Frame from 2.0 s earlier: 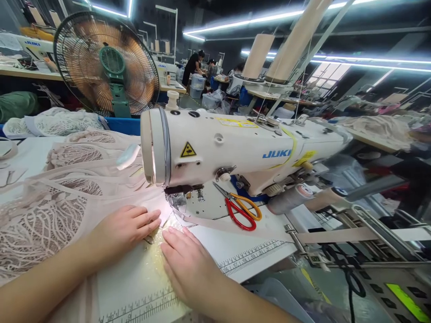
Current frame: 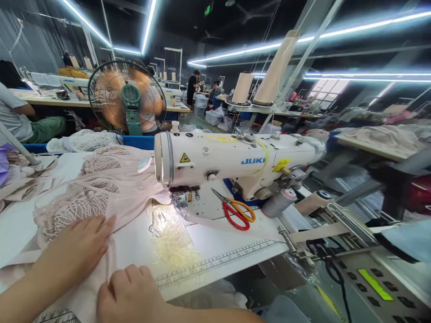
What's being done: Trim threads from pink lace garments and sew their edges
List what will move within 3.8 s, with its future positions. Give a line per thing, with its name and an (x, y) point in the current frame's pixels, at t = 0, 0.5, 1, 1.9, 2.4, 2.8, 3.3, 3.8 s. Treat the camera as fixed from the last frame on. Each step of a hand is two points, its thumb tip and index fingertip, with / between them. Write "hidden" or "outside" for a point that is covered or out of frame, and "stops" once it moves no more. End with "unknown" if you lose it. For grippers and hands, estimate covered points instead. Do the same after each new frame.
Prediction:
pink lace bra: (84, 220) (75, 279) (101, 250) (104, 236) (108, 230) (115, 219) (118, 217) (116, 211)
right hand: (94, 317)/(107, 298) outside/(144, 289) (184, 229)/(180, 232) (154, 258)/(155, 233) (172, 261)/(168, 240) (170, 261)/(168, 238) (172, 253)/(171, 232) (169, 252)/(169, 226)

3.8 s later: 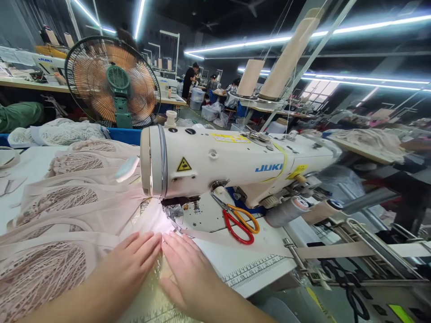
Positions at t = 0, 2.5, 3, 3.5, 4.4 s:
pink lace bra: (74, 247) (63, 186) stops
pink lace bra: hidden hidden (51, 296) (53, 273) (43, 260)

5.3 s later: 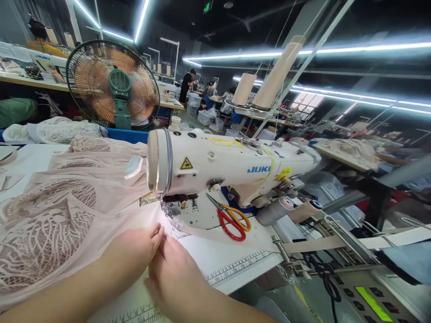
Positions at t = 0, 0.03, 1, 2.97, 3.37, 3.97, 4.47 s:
pink lace bra: (61, 242) (61, 241) (65, 219) (78, 264) (73, 256) (70, 256) (73, 246)
right hand: (146, 282)/(145, 242) (145, 281)/(144, 241) (155, 289)/(155, 265) (127, 292)/(133, 263) (134, 295)/(137, 247) (163, 281)/(164, 251) (165, 277)/(166, 248)

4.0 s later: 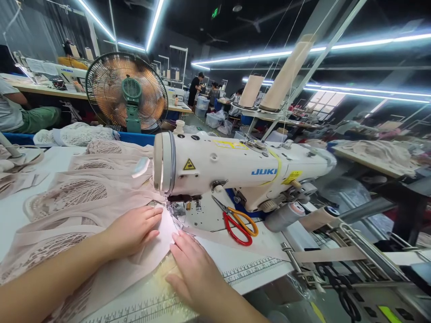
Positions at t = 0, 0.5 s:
pink lace bra: (84, 247) (87, 238)

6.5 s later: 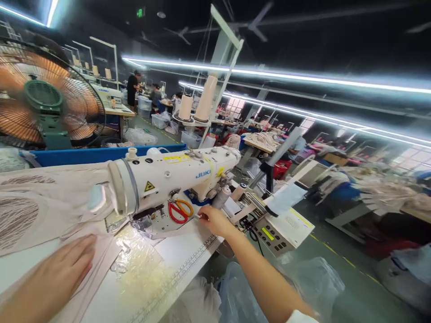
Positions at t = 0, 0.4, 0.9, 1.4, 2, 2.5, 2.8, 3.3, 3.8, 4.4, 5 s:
pink lace bra: (84, 278) outside outside outside outside outside outside outside outside outside outside
small dark thread snips: (198, 216) (110, 250) (108, 233) (107, 234) (103, 238) (114, 233) (119, 229) (115, 235) (114, 234) (119, 232) (104, 230)
left hand: (85, 262)/(96, 255) (87, 271)/(95, 251) (91, 266)/(93, 248) (91, 268)/(98, 245) (91, 269)/(96, 247) (91, 268)/(97, 247) (92, 268)/(96, 247) (94, 267)/(99, 247) (94, 267)/(105, 245) (90, 269)/(102, 248) (83, 294)/(87, 268)
right hand: (194, 221)/(195, 217) (114, 256)/(109, 263) (109, 236)/(100, 232) (109, 237)/(100, 233) (106, 240)/(98, 238) (121, 239)/(112, 239) (124, 239)/(113, 237) (120, 239)/(107, 236) (115, 236)/(113, 237) (127, 245)/(117, 236) (98, 246)/(101, 236)

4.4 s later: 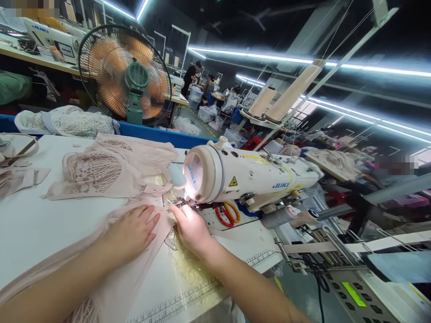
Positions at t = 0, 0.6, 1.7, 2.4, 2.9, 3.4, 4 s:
pink lace bra: (108, 274) (99, 285) (50, 247) (67, 237) (78, 232) (76, 226) (73, 229)
small dark thread snips: (171, 207) (160, 201) (253, 225) stops
pale pink elastic strip: (229, 236) (229, 236) (214, 233) (207, 233) (216, 240) (220, 241) (222, 241)
left hand: (150, 231)/(158, 216) (146, 249)/(148, 228) (173, 208)/(172, 201) unknown
right hand: (178, 222)/(171, 211) (156, 213)/(158, 205) (237, 233)/(231, 226) (220, 237)/(217, 241) (232, 242)/(229, 248) (239, 248)/(237, 255) (242, 248)/(240, 256)

